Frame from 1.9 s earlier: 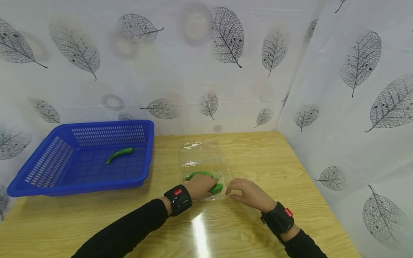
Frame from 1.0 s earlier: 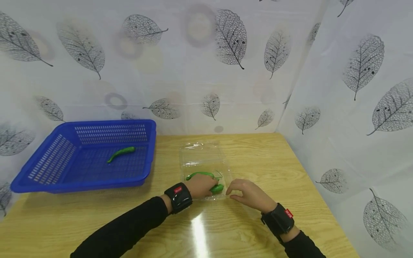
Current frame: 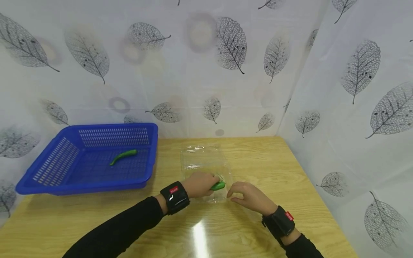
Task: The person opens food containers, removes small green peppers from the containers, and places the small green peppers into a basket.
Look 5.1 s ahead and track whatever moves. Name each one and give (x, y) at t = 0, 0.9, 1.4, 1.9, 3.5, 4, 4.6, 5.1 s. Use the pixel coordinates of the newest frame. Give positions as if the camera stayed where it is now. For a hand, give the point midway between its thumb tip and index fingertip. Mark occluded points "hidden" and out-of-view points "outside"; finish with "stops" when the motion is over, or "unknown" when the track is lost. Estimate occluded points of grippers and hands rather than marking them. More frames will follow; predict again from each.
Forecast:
thick green pepper: (217, 186) (206, 170) (190, 157) (164, 144) (105, 144) (101, 152) (98, 160) (97, 161)
left hand: (214, 189) (204, 174) (189, 161) (165, 148) (103, 149) unknown

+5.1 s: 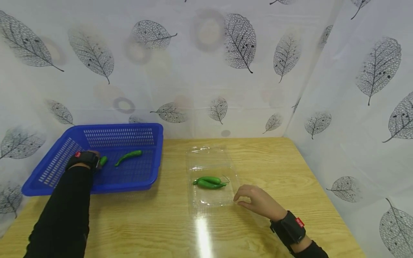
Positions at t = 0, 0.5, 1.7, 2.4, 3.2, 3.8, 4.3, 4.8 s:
left hand: (97, 167) (99, 161) (166, 158) (206, 187) (209, 185) (210, 188) stops

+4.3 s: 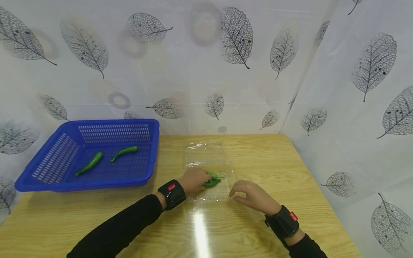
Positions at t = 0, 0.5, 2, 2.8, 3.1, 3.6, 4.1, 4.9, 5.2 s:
slender green pepper: (209, 185) (210, 185) (191, 159) (164, 157) (150, 149) (134, 140) (135, 151) (131, 157) (133, 161)
left hand: (206, 186) (206, 186) (188, 163) (163, 159) (149, 153) (134, 144) (133, 154) (130, 160) (131, 163)

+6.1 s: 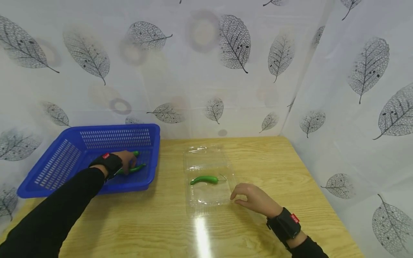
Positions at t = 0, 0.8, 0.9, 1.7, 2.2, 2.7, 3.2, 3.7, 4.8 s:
left hand: (129, 172) (131, 170) (131, 169) (137, 158) (149, 147) (168, 153) (194, 165) (204, 174) (209, 179)

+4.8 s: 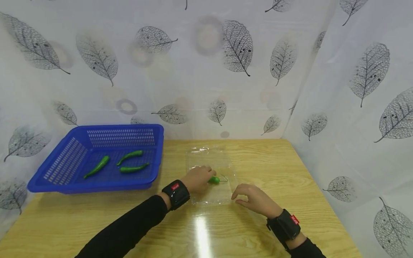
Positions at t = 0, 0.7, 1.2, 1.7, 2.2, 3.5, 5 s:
curved green pepper with a long stem: (212, 180) (213, 182) (213, 184) (213, 186) (213, 186) (214, 177) (163, 150)
left hand: (211, 179) (211, 181) (212, 182) (212, 185) (212, 185) (213, 179) (166, 151)

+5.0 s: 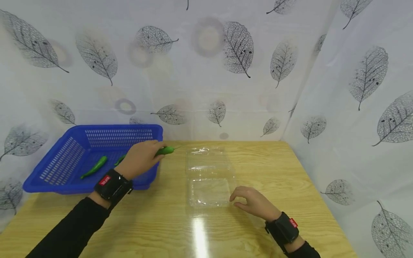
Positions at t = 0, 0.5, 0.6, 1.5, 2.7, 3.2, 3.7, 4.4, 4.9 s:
curved green pepper with a long stem: (163, 151) (135, 140) (129, 139) (130, 147) (138, 156) (136, 158) (135, 160) stops
left hand: (166, 152) (136, 142) (130, 141) (129, 150) (137, 160) (134, 161) (131, 163) stops

